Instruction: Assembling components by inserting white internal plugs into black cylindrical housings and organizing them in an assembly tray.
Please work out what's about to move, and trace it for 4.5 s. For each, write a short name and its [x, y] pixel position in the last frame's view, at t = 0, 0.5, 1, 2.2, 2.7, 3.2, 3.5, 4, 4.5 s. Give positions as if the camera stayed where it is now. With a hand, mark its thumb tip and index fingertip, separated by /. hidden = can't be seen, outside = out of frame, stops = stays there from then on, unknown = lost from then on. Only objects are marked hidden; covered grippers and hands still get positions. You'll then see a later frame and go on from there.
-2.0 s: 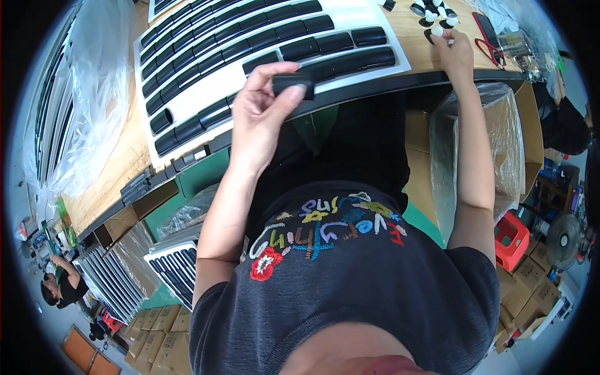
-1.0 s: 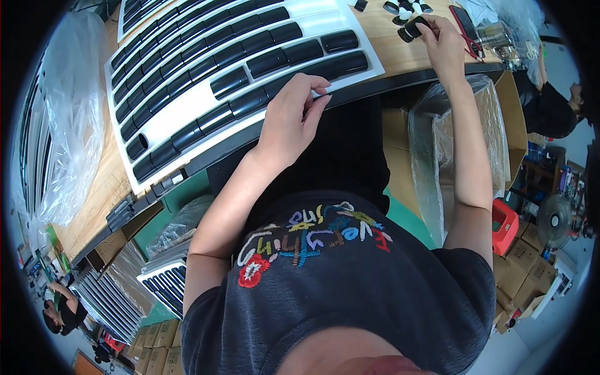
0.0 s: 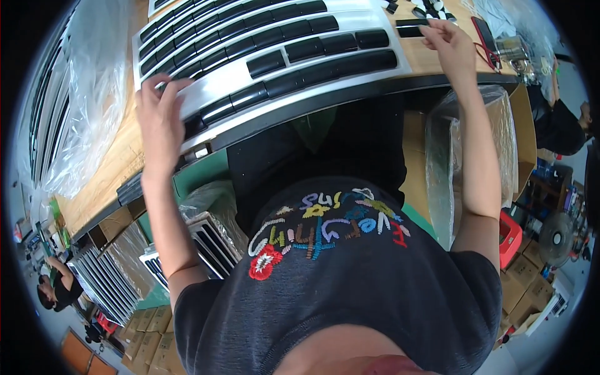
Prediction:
black cylindrical housing: [412, 28] [393, 32] [362, 38] [363, 38] [363, 38] [359, 38] [344, 43] [316, 46] [316, 46]
black cylindrical housing: [157, 112] [148, 110] [354, 57] [438, 24] [437, 24] [389, 34] [375, 39] [352, 40] [352, 40]
black cylindrical housing: [265, 64] [265, 64] [230, 78] [229, 79] [229, 79] [229, 78] [209, 89] [190, 99] [190, 99]
black cylindrical housing: [304, 51] [301, 51] hidden [262, 64] [262, 64] [262, 64] [239, 72] [217, 83] [217, 83]
black cylindrical housing: [339, 43] [336, 43] hidden [295, 55] [295, 55] [296, 53] [276, 59] [241, 72] [241, 72]
black cylindrical housing: [371, 38] [366, 39] hidden [330, 46] [330, 46] [330, 44] [311, 50] [276, 59] [276, 59]
left hand: [176, 99]/[186, 85] [156, 119]/[156, 112] [325, 58]/[322, 61] [360, 74]/[363, 74] [362, 74]/[362, 72] [363, 78]/[362, 74] [372, 82]/[371, 78] [367, 81]/[367, 78] [315, 19]/[333, 10]
right hand: [425, 27]/[428, 22] [403, 28]/[407, 30] [376, 44]/[379, 28] [435, 29]/[432, 22] [431, 30]/[428, 24] [398, 27]/[398, 25] [394, 34]/[394, 33] [394, 11]/[401, 5] [408, 16]/[406, 10]

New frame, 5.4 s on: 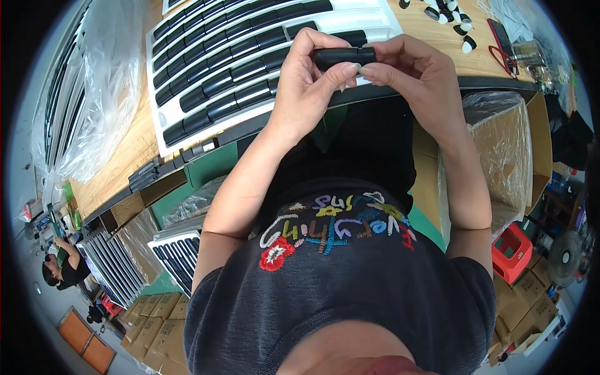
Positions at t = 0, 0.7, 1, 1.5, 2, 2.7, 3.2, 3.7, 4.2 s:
black cylindrical housing: [336, 59] [346, 71] [387, 36] [366, 39] stops
black cylindrical housing: [301, 30] [301, 30] [301, 28] [301, 25] [320, 40] [344, 77] [362, 126] [373, 68] [408, 36]
white plug with black base: hidden hidden hidden hidden [412, 25] [374, 69] hidden hidden hidden
left hand: [353, 66]/[343, 49] [353, 76]/[344, 62] [305, 42]/[313, 31] [305, 28]/[311, 24] [332, 40]/[331, 26] [348, 76]/[343, 66] [374, 133]/[367, 117] [384, 65]/[382, 58] [368, 37]/[377, 20]
right hand: [371, 70]/[368, 54] [372, 73]/[365, 61] [399, 30]/[402, 30] [414, 17]/[416, 14] [421, 25]/[415, 21] [383, 55]/[369, 55] [365, 60]/[326, 95] [400, 54]/[383, 52] [416, 33]/[420, 22]

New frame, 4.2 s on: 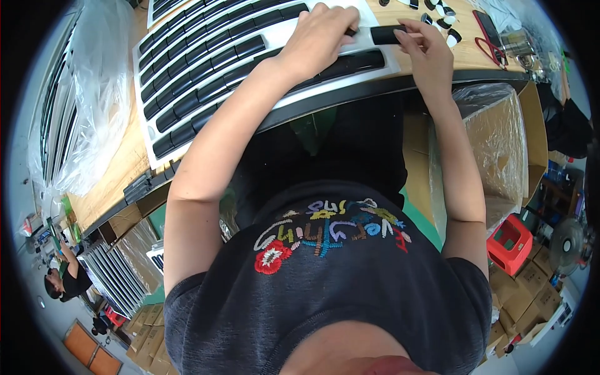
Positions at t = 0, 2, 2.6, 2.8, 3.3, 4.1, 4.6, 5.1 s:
black cylindrical housing: [387, 35] [371, 36] [349, 40] stops
black cylindrical housing: [250, 46] [256, 46] [250, 36] [244, 37] [281, 74] [288, 73] [336, 22] [336, 22]
black cylindrical housing: [223, 57] [223, 57] [223, 57] [223, 57] [223, 57] [223, 57] [216, 44] [282, 59]
white plug with black base: [453, 37] [453, 37] [458, 42] [438, 36] [294, 65] [296, 70] hidden hidden
white plug with black base: hidden hidden hidden hidden hidden hidden outside [349, 43]
left hand: [347, 39]/[355, 20] [255, 41]/[270, 34] [244, 45]/[252, 38] [249, 42]/[251, 31] [298, 76]/[290, 60] [282, 72]/[282, 60] [230, 49]/[226, 42] [291, 59]/[291, 44]
right hand: [397, 31]/[401, 19] [382, 29]/[387, 33] [453, 35]/[463, 34] [442, 35]/[444, 36] [324, 74]/[332, 75] [325, 68]/[336, 72] outside [354, 50]/[351, 41]

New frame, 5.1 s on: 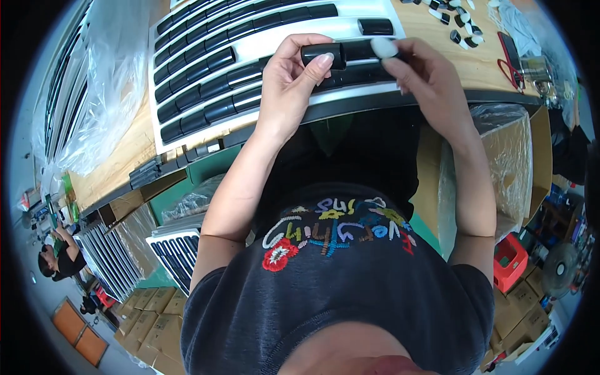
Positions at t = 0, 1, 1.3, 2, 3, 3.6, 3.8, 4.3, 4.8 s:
black cylindrical housing: [322, 56] [320, 86] [321, 88] [338, 28] stops
black cylindrical housing: [220, 59] [220, 59] [220, 59] [221, 53] [320, 72] [301, 92] [299, 96] [289, 32] [295, 34]
white plug with black base: [387, 51] [355, 83] [351, 86] hidden hidden hidden hidden hidden hidden
white plug with black base: hidden hidden hidden hidden [353, 59] [335, 88] [333, 92] hidden hidden
left hand: [331, 59]/[331, 42] [333, 86]/[330, 71] [334, 91]/[327, 78] [225, 58]/[227, 49] [331, 76]/[328, 62] [318, 96]/[316, 80] [316, 98]/[313, 82] [231, 53]/[228, 34] [201, 68]/[202, 59]
right hand: [392, 59]/[389, 49] [353, 97]/[376, 101] [345, 105]/[371, 107] [412, 13]/[419, 16] [367, 74]/[369, 69] [334, 99]/[354, 98] [331, 106]/[352, 105] [307, 24]/[321, 31] [452, 28]/[458, 25]

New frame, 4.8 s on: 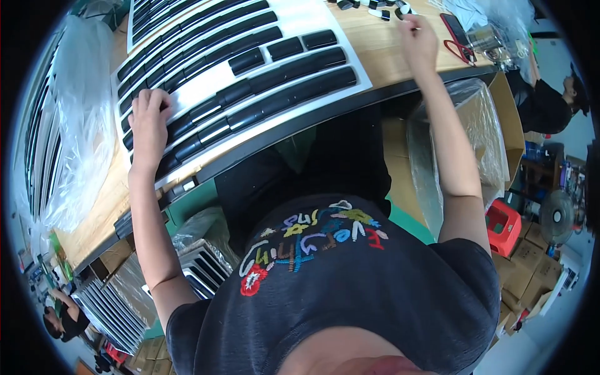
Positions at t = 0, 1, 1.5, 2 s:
black cylindrical housing: [161, 103] [264, 103] [246, 125] [228, 140]
white plug with black base: [403, 12] [300, 97] [284, 104] [268, 120]
left hand: [166, 109]/[166, 100] [272, 103]/[270, 83] [266, 116]/[259, 103] [257, 135]/[249, 123]
right hand: [396, 23]/[402, 18] [283, 115]/[301, 87] [286, 114]/[310, 113] [268, 133]/[294, 136]

